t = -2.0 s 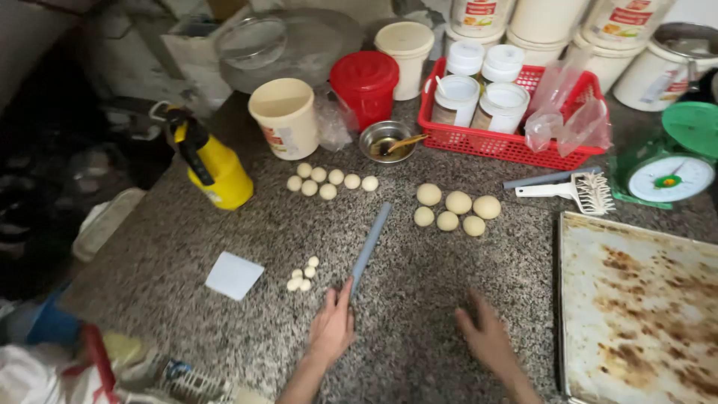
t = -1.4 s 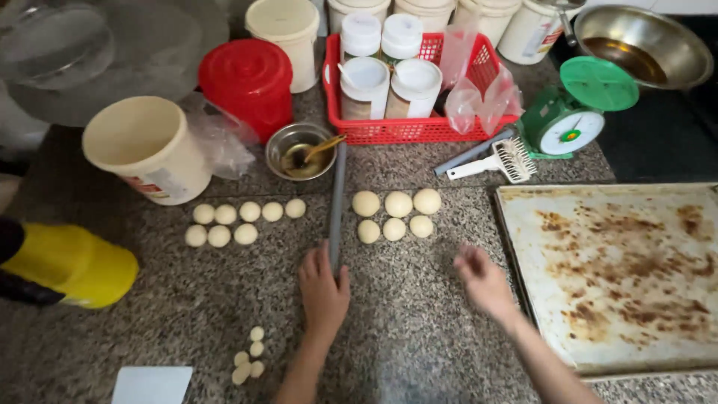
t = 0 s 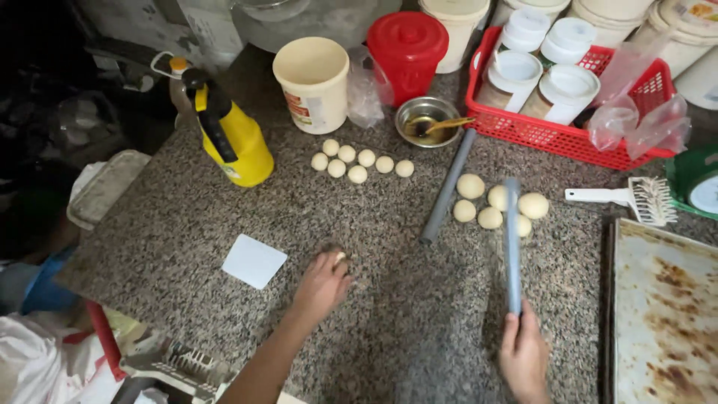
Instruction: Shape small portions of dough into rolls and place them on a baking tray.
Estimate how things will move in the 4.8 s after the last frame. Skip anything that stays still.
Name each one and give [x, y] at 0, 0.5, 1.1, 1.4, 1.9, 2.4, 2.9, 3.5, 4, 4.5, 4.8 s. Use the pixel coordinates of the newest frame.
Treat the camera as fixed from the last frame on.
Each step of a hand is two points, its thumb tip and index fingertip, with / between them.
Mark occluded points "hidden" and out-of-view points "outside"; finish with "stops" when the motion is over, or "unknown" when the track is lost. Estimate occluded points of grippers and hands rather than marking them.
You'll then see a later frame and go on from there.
thin blue-gray pipe rolling pin: [513, 256] [491, 308] [487, 300] [503, 307] [532, 325] [530, 330] [530, 330] [530, 330] [530, 330] [530, 330] [538, 323]
small dough portion: [357, 174] [357, 174] [355, 168] [355, 168] [423, 227] [467, 265] [469, 272] [469, 277] [464, 285] [482, 297] [508, 284]
cluster of tiny dough pieces: [335, 260] hidden hidden hidden [304, 274] stops
left hand: [349, 277]/[345, 265] [319, 269]/[312, 260] [358, 177]/[352, 167] [365, 173]/[351, 167] [436, 239]/[435, 223] [467, 235]/[457, 274] [473, 243]/[467, 268] [470, 242]/[469, 276] [467, 249]/[467, 280] [502, 277]/[489, 291] [508, 298]/[516, 278]
right hand: [513, 321]/[524, 302] [519, 357]/[526, 340] [486, 310]/[499, 299] [497, 303]/[508, 292] [480, 283]/[489, 266] [450, 258]/[458, 243] [455, 276]/[465, 268] [461, 284]/[464, 278] [455, 293]/[460, 292] [493, 289]/[489, 285] [535, 313]/[551, 309]

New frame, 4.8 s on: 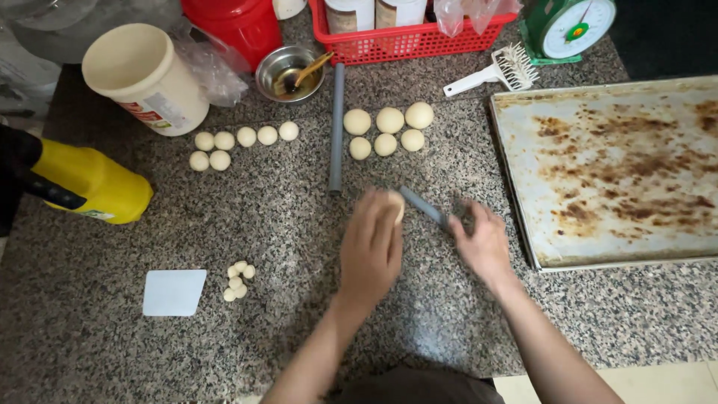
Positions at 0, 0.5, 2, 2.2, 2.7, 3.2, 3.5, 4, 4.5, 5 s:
thin blue-gray pipe rolling pin: [452, 226] [397, 222] [379, 243] [377, 246] [360, 271] [258, 252] stops
small dough portion: [393, 208] [382, 238] [382, 245] [381, 247] [375, 248] [375, 248] [381, 260] [379, 241] [379, 245] [382, 248]
left hand: [400, 220]/[398, 198] [368, 240]/[374, 209] [365, 247]/[362, 237] [365, 217]/[357, 204] [333, 295]/[339, 279] [314, 245]/[308, 221] [373, 254]/[379, 230] [378, 265]/[380, 240] [386, 273]/[382, 249] [392, 279]/[386, 254]
right hand: [447, 218]/[461, 208] [417, 235]/[416, 220] [400, 243]/[404, 240] [393, 214]/[400, 202] [406, 273]/[406, 245] [393, 250]/[390, 227] [385, 259]/[381, 238] [388, 268]/[381, 247] [390, 275]/[381, 254] [392, 283]/[382, 257]

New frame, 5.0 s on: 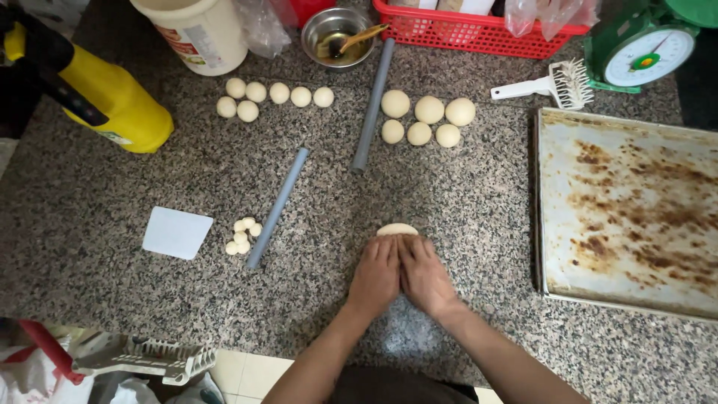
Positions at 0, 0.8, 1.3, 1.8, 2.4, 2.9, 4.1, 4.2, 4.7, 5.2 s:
small dough portion: [397, 231] [395, 238] [394, 238] [394, 245] [395, 250] [399, 263] [402, 230] [402, 227] hidden hidden
left hand: [400, 264]/[400, 239] [395, 253]/[394, 234] [397, 266]/[396, 244] [396, 277]/[396, 254] [394, 279]/[396, 257] [392, 274]/[399, 243] [413, 206]/[404, 179] [420, 182]/[412, 161] [411, 243]/[411, 209] [405, 327]/[404, 282]
right hand: [399, 268]/[394, 241] [406, 261]/[402, 236] [403, 274]/[398, 254] [402, 282]/[397, 261] [404, 284]/[400, 264] [404, 278]/[404, 251] [412, 204]/[432, 188] [418, 182]/[439, 168] [406, 239]/[418, 215] [392, 314]/[406, 283]

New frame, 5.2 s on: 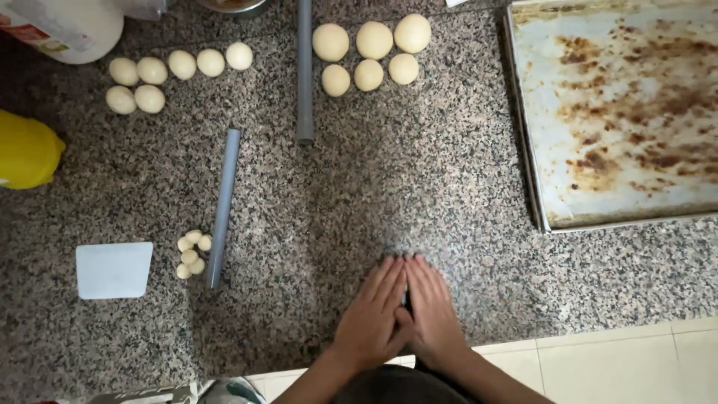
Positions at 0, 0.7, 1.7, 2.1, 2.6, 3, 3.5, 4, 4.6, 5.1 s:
small dough portion: hidden hidden [408, 210] [412, 236] [417, 274] [408, 213] [424, 290] [477, 284] [638, 156] [614, 60]
left hand: [417, 323]/[404, 271] [420, 306]/[413, 257] [419, 161]/[410, 136] [425, 284]/[417, 241] [423, 282]/[415, 243] [418, 162]/[404, 136] [404, 309]/[394, 259] [476, 303]/[479, 274] [657, 175]/[637, 153] [659, 56]/[630, 51]
right hand: [399, 308]/[406, 265] [402, 292]/[414, 253] [414, 151]/[426, 126] [414, 285]/[416, 241] [418, 277]/[421, 233] [416, 154]/[438, 130] [433, 309]/[455, 253] [490, 299]/[483, 280] [673, 156]/[659, 140] [627, 54]/[609, 49]

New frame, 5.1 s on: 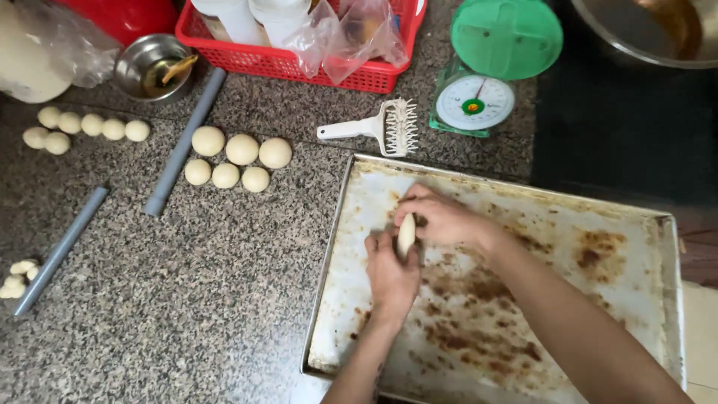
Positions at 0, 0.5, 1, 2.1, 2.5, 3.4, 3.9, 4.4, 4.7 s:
small dough portion: [406, 235] [408, 219] [402, 213] stops
small dough portion: [57, 143] [57, 143] [57, 143] [57, 143] [57, 143] [48, 145] [64, 215] [43, 256] [44, 270]
left hand: [418, 247]/[402, 233] [418, 229]/[402, 215] [409, 236]/[382, 211] [133, 276]/[133, 244] [18, 238]/[26, 230] [53, 154]/[41, 135] [41, 209]/[75, 200] [8, 228]/[65, 247] [29, 230]/[82, 254]
right hand: [417, 233]/[401, 224] [416, 221]/[402, 208] [430, 211]/[410, 188] [172, 278]/[107, 288] [45, 242]/[41, 234] [106, 215]/[115, 209] [65, 225]/[97, 217] [47, 263]/[95, 254] [42, 274]/[98, 246]

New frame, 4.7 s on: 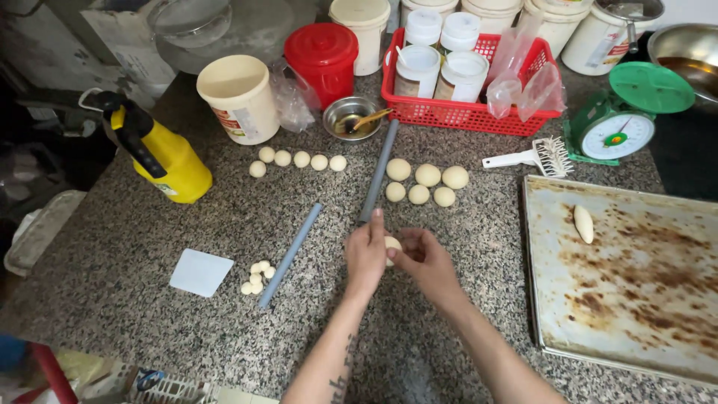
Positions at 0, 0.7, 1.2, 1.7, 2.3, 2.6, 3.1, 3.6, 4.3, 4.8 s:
thin blue-gray pipe rolling pin: [289, 256] [289, 256] [289, 256] [289, 256] [381, 253] [409, 256] [406, 257] [410, 289] [410, 288] [308, 249]
small dough portion: [390, 248] [407, 254] [415, 266] [417, 267] [416, 264] [418, 256] [407, 255] [414, 269] [411, 276] [411, 282]
left hand: [383, 216]/[396, 242] [392, 220]/[410, 247] [410, 230]/[423, 257] [417, 301]/[423, 279] [355, 266]/[359, 254] [401, 259]/[411, 238] [396, 222]/[395, 200] [399, 294]/[397, 268] [398, 282]/[395, 259] [305, 273]/[303, 252]
right hand: [386, 252]/[401, 236] [401, 261]/[408, 258] [415, 258]/[416, 259] [467, 240]/[456, 245] [431, 257]/[440, 214] [433, 270]/[435, 258] [424, 223]/[434, 211] [428, 291]/[434, 268] [428, 278]/[432, 257] [437, 290]/[437, 272]

